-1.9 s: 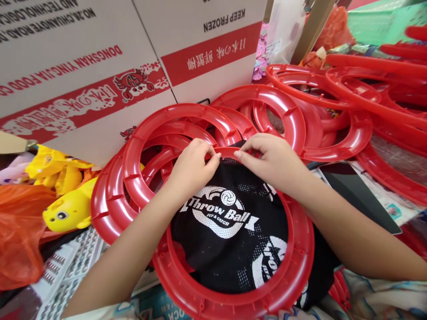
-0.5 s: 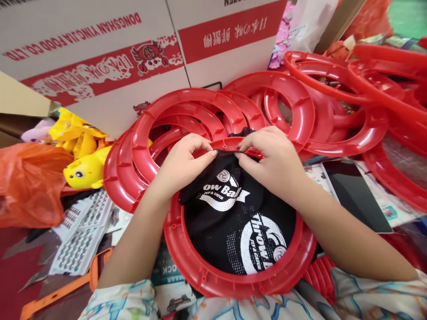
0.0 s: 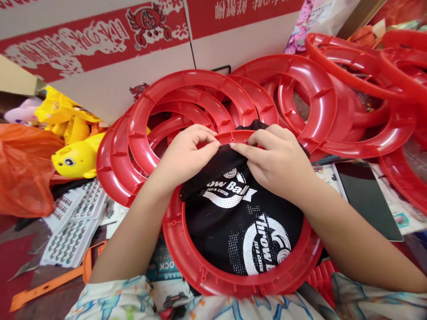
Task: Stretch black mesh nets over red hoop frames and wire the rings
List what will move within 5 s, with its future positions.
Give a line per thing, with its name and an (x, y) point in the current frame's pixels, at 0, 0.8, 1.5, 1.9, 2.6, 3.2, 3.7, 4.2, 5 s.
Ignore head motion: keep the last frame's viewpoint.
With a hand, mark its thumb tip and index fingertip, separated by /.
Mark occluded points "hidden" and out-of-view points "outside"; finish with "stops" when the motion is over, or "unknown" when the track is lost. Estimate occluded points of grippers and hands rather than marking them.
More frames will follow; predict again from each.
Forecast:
left hand: (219, 144)/(219, 150) (221, 142)/(215, 149) (219, 143)/(214, 151) (225, 145)/(228, 145) (230, 153)/(244, 149) (229, 156)/(243, 150) (229, 158)/(239, 148) (229, 159)/(240, 149) (211, 147)/(219, 142)
right hand: (247, 150)/(230, 145) (246, 150)/(230, 144) (243, 153)/(231, 145) (258, 145)/(250, 143) (261, 144)/(247, 148) (256, 144)/(248, 148) (262, 144)/(263, 131) (266, 143)/(265, 131) (252, 221)/(259, 217)

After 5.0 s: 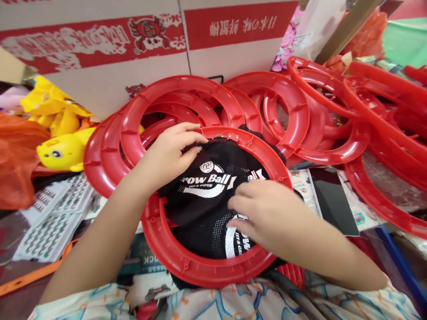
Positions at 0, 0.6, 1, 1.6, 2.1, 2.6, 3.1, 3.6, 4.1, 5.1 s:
red plastic hoop frame: (218, 206) (203, 213) (212, 231) (210, 227) (209, 227) (213, 225) (214, 225) (213, 226) stops
black Throw Ball mesh net: (206, 180) (185, 188) (197, 206) (199, 211) (201, 210) (203, 207) (204, 207) (205, 208) stops
left hand: (199, 146)/(208, 142) (162, 158)/(170, 151) (167, 185)/(168, 176) (199, 164)/(197, 165) (198, 161)/(195, 166) (198, 158)/(197, 162) (199, 157)/(196, 162) (199, 161)/(199, 165) (200, 160)/(198, 165) (201, 164)/(220, 161)
right hand: (233, 213)/(239, 210) (226, 214)/(232, 219) (234, 200)/(235, 197) (219, 165)/(222, 167) (217, 165)/(208, 160) (217, 164)/(206, 159) (219, 163)/(211, 159) (232, 159)/(222, 156) (229, 158)/(224, 160) (229, 159)/(227, 162)

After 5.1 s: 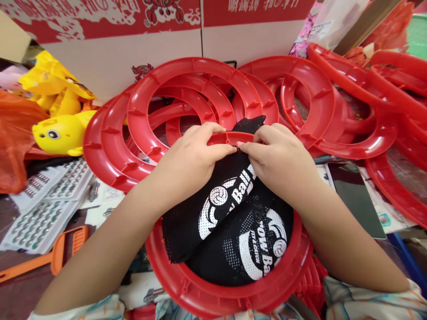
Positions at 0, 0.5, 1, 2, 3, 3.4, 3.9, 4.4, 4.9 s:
red plastic hoop frame: (228, 224) (224, 226) (216, 227) (219, 224) (224, 223) (223, 224) (221, 227) (211, 220) (208, 216)
black Throw Ball mesh net: (221, 201) (211, 208) (198, 214) (202, 210) (207, 209) (208, 209) (203, 210) (189, 211) (195, 212)
left hand: (217, 150)/(237, 148) (200, 156)/(208, 143) (208, 151)/(209, 151) (212, 141)/(206, 148) (220, 152)/(239, 155) (220, 153)/(239, 155) (216, 152)/(228, 144) (188, 147)/(198, 133) (175, 145)/(181, 131)
right hand: (248, 145)/(243, 151) (248, 166)/(244, 135) (230, 167)/(214, 161) (236, 159)/(224, 151) (254, 150)/(241, 142) (256, 150)/(244, 141) (255, 158)/(253, 148) (237, 215)/(236, 213) (263, 179)/(250, 185)

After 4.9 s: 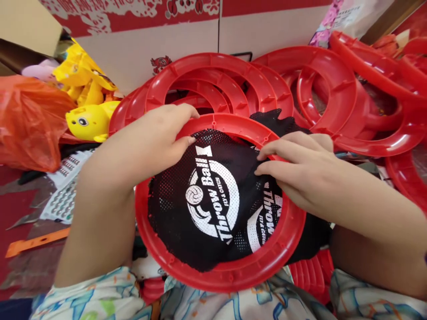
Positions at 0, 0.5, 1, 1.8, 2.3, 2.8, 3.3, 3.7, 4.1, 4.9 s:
red plastic hoop frame: (220, 203) (228, 213) (228, 214) (233, 215) (233, 215) (237, 212) (234, 212) stops
black Throw Ball mesh net: (208, 197) (214, 210) (214, 210) (222, 211) (223, 209) (225, 210) (226, 209) (227, 209) (222, 210) (222, 213)
left hand: (192, 135)/(198, 123) (220, 144)/(220, 146) (223, 143)/(218, 149) (225, 135)/(220, 141) (222, 135)/(220, 141) (236, 143)/(242, 144) (232, 143)/(247, 147) (231, 145)/(246, 144) (227, 146)/(239, 135) (230, 151)/(234, 144)
right hand: (275, 170)/(261, 176) (248, 170)/(245, 174) (250, 162)/(247, 167) (252, 150)/(232, 140) (250, 150)/(233, 143) (265, 143)/(255, 137) (267, 139)/(256, 135) (266, 140)/(250, 144) (270, 147)/(265, 148) (259, 170)/(248, 165)

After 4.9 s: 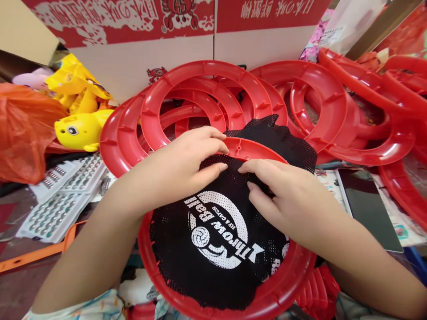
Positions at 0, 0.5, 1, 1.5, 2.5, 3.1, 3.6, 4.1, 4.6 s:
left hand: (224, 162)/(228, 154) (222, 152)/(223, 157) (224, 146)/(222, 151) (220, 147)/(219, 152) (228, 149)/(224, 157) (225, 148)/(222, 156) (214, 152)/(209, 160) (212, 151)/(211, 154) (212, 153)/(211, 160)
right hand: (254, 181)/(243, 175) (243, 173)/(233, 171) (249, 166)/(234, 154) (250, 165)/(238, 160) (249, 156)/(246, 157) (258, 158)/(257, 159) (243, 195)/(255, 201) (254, 177)/(233, 164) (252, 180)/(234, 178)

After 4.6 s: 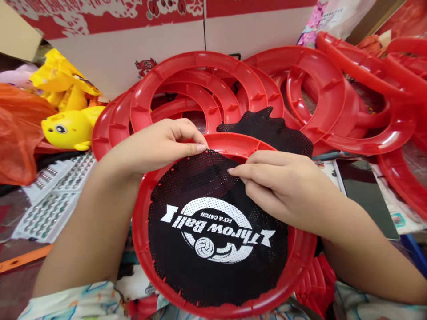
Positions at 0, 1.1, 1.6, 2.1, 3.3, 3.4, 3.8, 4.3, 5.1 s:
red plastic hoop frame: (223, 227) (223, 226) (224, 227) (222, 226) (207, 236) (207, 236) (212, 236) (215, 231) (216, 231)
black Throw Ball mesh net: (216, 228) (217, 226) (218, 227) (218, 225) (206, 237) (205, 239) (205, 239) (209, 233) (213, 230)
left hand: (205, 146)/(205, 153) (221, 141)/(213, 146) (221, 144)/(213, 150) (221, 143)/(212, 151) (177, 156)/(169, 163) unknown
right hand: (247, 173)/(230, 171) (243, 159)/(234, 152) (254, 150)/(241, 141) (253, 149)/(241, 136) (243, 190)/(256, 199) (242, 187)/(254, 194) (241, 177)/(224, 175) (239, 168)/(228, 161) (253, 151)/(242, 130)

